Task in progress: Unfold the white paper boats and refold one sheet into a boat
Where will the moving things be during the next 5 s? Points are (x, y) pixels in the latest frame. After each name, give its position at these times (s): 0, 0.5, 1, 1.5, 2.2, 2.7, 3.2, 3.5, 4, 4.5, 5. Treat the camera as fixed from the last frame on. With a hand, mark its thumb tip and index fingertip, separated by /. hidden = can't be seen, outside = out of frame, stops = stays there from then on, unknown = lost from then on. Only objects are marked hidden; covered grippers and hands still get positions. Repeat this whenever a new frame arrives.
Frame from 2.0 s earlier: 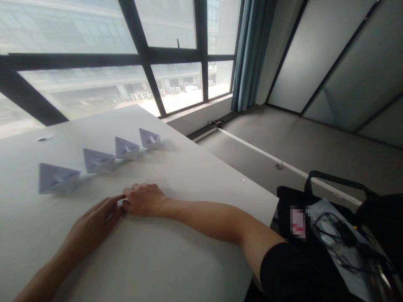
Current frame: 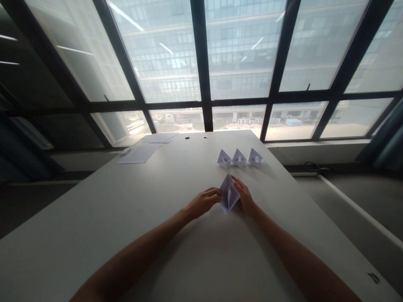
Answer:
white paper boat: (229, 194) (219, 202) (219, 197) (220, 199) (219, 206) (221, 193) (223, 194) (220, 190) (220, 200) (224, 199) (225, 201)
left hand: (221, 201)/(225, 204) (220, 195)/(219, 194) (206, 185)/(208, 185) (213, 191)/(210, 176) (213, 190)/(217, 187) (208, 185)/(211, 182) (204, 179)/(204, 178) (202, 176)/(202, 176) (200, 180)/(203, 169) (225, 208)/(226, 192) (220, 201)/(223, 191)
right hand: (234, 183)/(229, 176) (223, 194)/(217, 188) (227, 187)/(224, 192) (232, 185)/(229, 190) (227, 189)/(228, 194) (243, 181)/(244, 184) (248, 177)/(247, 180) (239, 188)/(245, 174) (244, 188)/(243, 177) (234, 188)/(227, 181) (231, 193)/(233, 184)

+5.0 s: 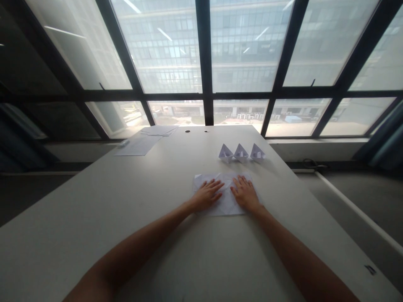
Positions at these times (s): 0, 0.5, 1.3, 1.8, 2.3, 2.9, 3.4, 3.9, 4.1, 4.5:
white paper boat: (226, 195) (221, 194) (217, 207) (208, 199) (203, 203) (194, 200) (191, 196) (176, 201) stops
white paper boat: (225, 153) (225, 153) (225, 153) (225, 153) (225, 153) (225, 153) (225, 153) (225, 153) (226, 153) (212, 171)
left hand: (221, 195)/(224, 185) (196, 179)/(191, 171) (211, 199)/(218, 189) (209, 201)/(209, 187) (206, 193)/(207, 182) (192, 192)/(190, 179) (216, 180)/(215, 173) (205, 182)/(205, 176) (207, 182)/(209, 177) (207, 177)/(206, 171)
right hand: (232, 188)/(234, 179) (233, 188)/(234, 178) (225, 193)/(222, 184) (217, 199)/(216, 191) (223, 193)/(220, 187) (226, 191)/(224, 187) (228, 192)/(225, 188) (228, 168)/(230, 160) (229, 163)/(229, 159) (221, 186)/(220, 188)

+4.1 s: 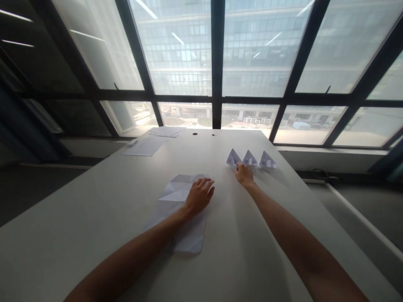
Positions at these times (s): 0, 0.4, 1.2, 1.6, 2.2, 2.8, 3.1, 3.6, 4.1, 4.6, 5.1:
white paper boat: (234, 159) (220, 177) (228, 205) (230, 205) (227, 191) (232, 195) (225, 196) (230, 183) (232, 178) (236, 184) (244, 196)
left hand: (213, 187)/(215, 182) (213, 183)/(212, 176) (219, 197)/(225, 186) (220, 194)/(225, 191) (218, 187)/(220, 188) (220, 189)/(221, 187) (213, 182)/(215, 185) (222, 193)/(223, 191) (222, 194)/(221, 185) (215, 192)/(216, 182) (222, 192)/(220, 182)
right hand: (236, 169)/(236, 165) (228, 194)/(226, 195) (230, 190)/(230, 194) (250, 185)/(254, 190) (237, 188)/(235, 185) (240, 188)/(242, 196) (237, 190)/(241, 200) (247, 184)/(249, 194) (252, 182)/(254, 192) (258, 179)/(259, 187) (270, 193)/(269, 202)

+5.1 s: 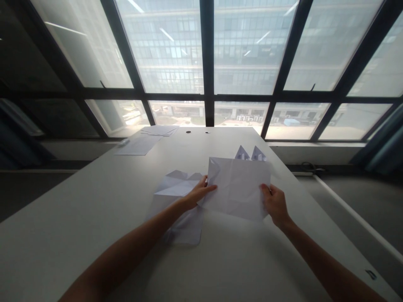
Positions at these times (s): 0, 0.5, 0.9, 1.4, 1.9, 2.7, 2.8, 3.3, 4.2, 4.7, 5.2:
white paper boat: (237, 188) (239, 195) (239, 211) (219, 215) (180, 202) (180, 205) (179, 206) (181, 205) (185, 204) (185, 205) (180, 207)
left hand: (217, 186)/(214, 177) (215, 186)/(216, 186) (216, 192)/(218, 193) (197, 186)/(201, 189) (168, 168)/(170, 169) (173, 193)/(175, 184) (172, 193)/(175, 185) (177, 195)/(178, 183) (184, 210)/(191, 195) (187, 220)/(194, 205) (207, 177)/(207, 182)
right hand: (261, 185)/(261, 193) (267, 213)/(267, 203) (275, 201)/(278, 190) (227, 176)/(229, 177) (207, 176)/(207, 175) (202, 183)/(201, 172) (195, 188)/(193, 182) (187, 198)/(187, 187) (206, 177)/(205, 173) (194, 195)/(194, 189) (188, 209)/(192, 191)

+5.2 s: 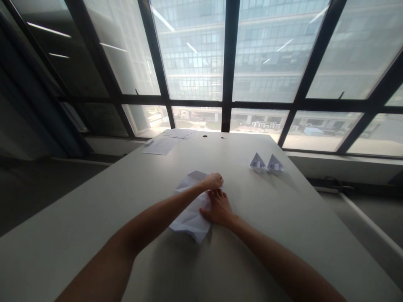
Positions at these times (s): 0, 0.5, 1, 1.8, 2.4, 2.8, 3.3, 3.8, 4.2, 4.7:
white paper boat: (195, 207) (196, 207) (192, 199) (213, 212) stops
white paper boat: (258, 163) (258, 163) (260, 162) (235, 200) (238, 201) (239, 194) (237, 194) (238, 194) (239, 197) (242, 182)
left hand: (222, 181)/(221, 186) (216, 179)/(218, 184) (220, 183)/(219, 181) (233, 189)/(234, 188) (234, 187)/(234, 190) (225, 178)/(229, 184) (234, 189)/(238, 185) (231, 196)/(240, 184) (231, 195)/(236, 189) (224, 180)/(226, 174)
right hand: (202, 210)/(207, 192) (228, 186)/(228, 182) (259, 174)/(255, 171) (243, 195)/(242, 185) (245, 199)/(239, 194) (252, 193)/(249, 189) (252, 192)/(254, 185) (247, 191)/(247, 194) (256, 189)/(256, 193) (270, 181)/(264, 183)

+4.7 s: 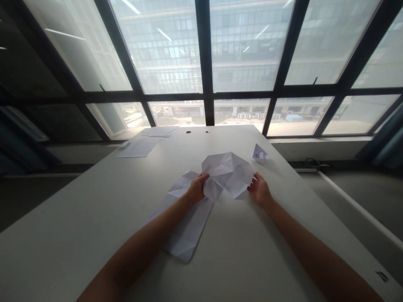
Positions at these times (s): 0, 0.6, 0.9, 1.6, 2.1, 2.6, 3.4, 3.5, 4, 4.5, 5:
white paper boat: (227, 175) (227, 168) (215, 176) (186, 206) (184, 211) (187, 213) (186, 201) (186, 200) (186, 199) (186, 202) (183, 204)
left hand: (210, 176)/(212, 169) (206, 168)/(205, 162) (192, 180)/(194, 170) (163, 225)/(167, 217) (150, 226)/(150, 215) (187, 211)/(193, 199) unknown
right hand: (255, 171)/(249, 173) (253, 174)/(254, 175) (248, 172)/(247, 173) (213, 175)/(212, 175) (210, 181)/(210, 177) (212, 178)/(212, 171) (195, 228)/(193, 208) (195, 234)/(191, 217) (198, 216)/(194, 216) (199, 228)/(198, 233) (196, 231)/(195, 222)

